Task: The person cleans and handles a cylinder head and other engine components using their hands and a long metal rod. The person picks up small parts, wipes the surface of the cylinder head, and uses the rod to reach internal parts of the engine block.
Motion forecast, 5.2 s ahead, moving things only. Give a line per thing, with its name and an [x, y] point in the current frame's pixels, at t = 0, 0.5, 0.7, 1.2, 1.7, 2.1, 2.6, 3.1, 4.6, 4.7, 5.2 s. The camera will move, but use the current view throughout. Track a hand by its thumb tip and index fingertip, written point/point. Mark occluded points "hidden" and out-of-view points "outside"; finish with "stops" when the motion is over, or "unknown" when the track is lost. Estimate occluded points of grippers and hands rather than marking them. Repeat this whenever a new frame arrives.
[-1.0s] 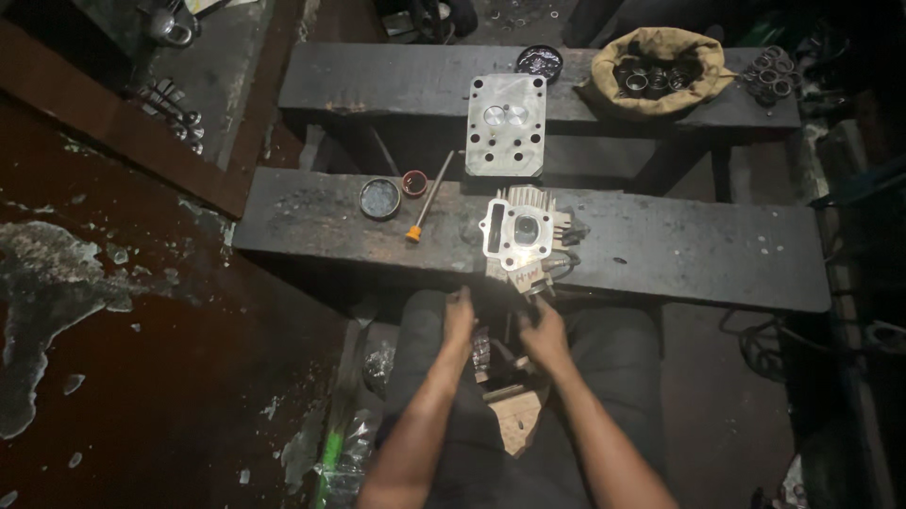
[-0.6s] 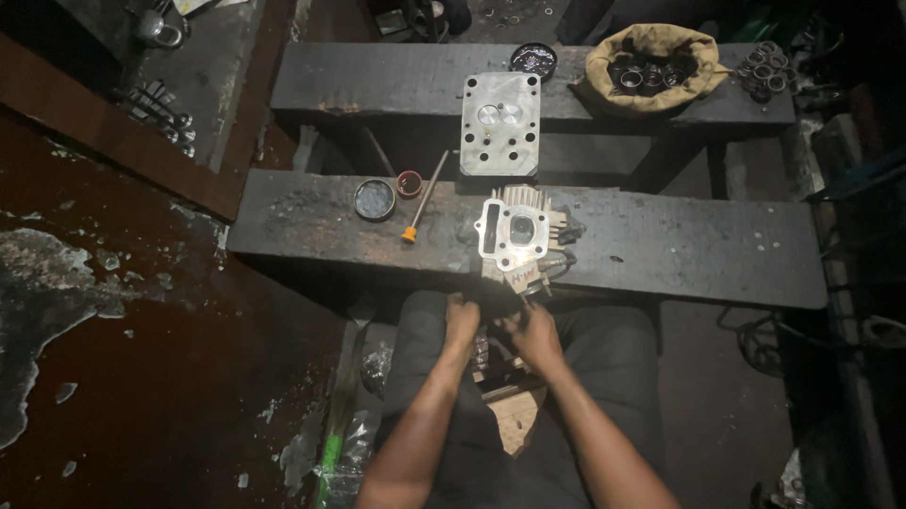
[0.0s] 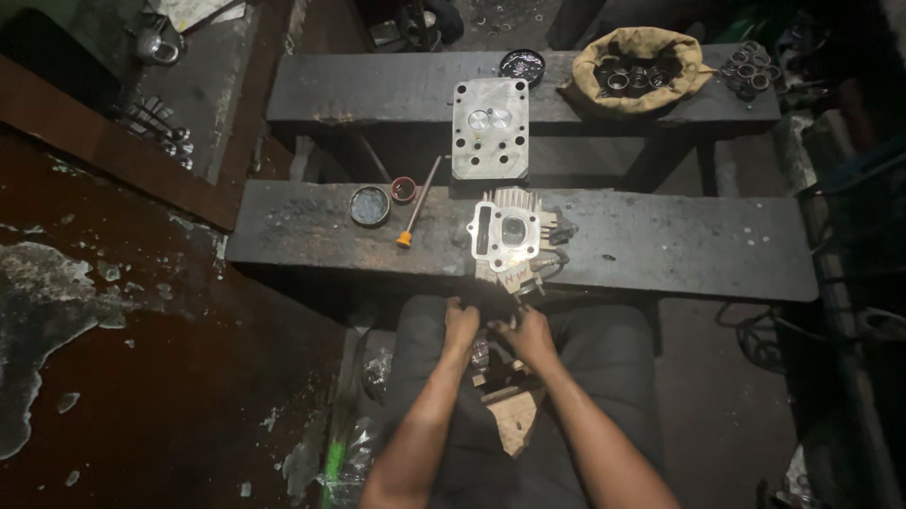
left hand: [471, 307]/[463, 292] [471, 311]/[464, 295] [470, 310]/[460, 294] [470, 312]/[456, 294] [471, 310]/[456, 294] [472, 310]/[456, 295] [472, 312]/[457, 298] [475, 307]/[459, 294] [481, 312]/[495, 316] [484, 322]/[498, 326] [488, 322]/[504, 329]
right hand: [495, 323]/[508, 314] [493, 333]/[496, 320] [490, 331]/[500, 321] [491, 328]/[505, 318] [496, 327]/[510, 315] [497, 321]/[503, 307] [495, 321]/[505, 314] [498, 324]/[508, 312] [489, 301]/[484, 293] [509, 279]/[502, 273] [509, 283]/[504, 276]

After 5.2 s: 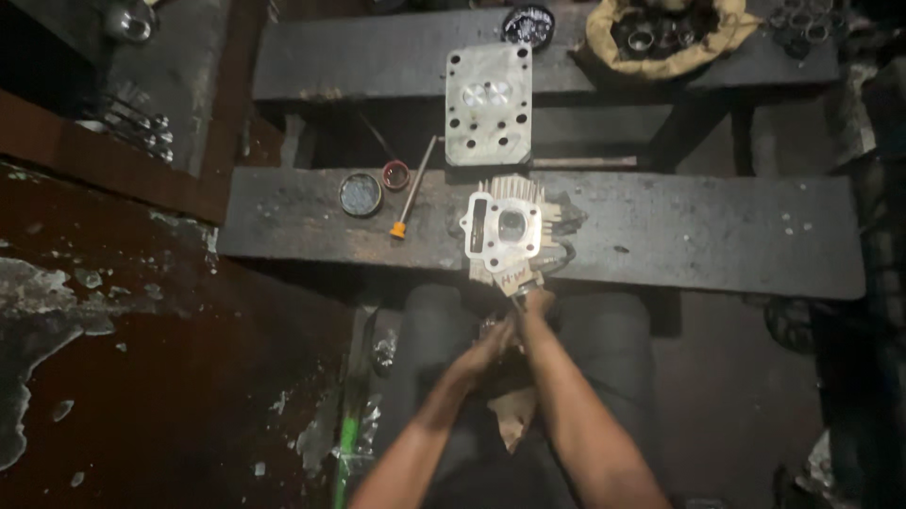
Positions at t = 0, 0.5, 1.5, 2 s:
left hand: [497, 318]/[515, 323] [502, 347]/[502, 348] [538, 291]/[518, 247] [531, 306]/[520, 245]
right hand: [520, 275]/[515, 266] [516, 301]/[516, 288] [498, 313]/[499, 280] [509, 291]/[506, 267]

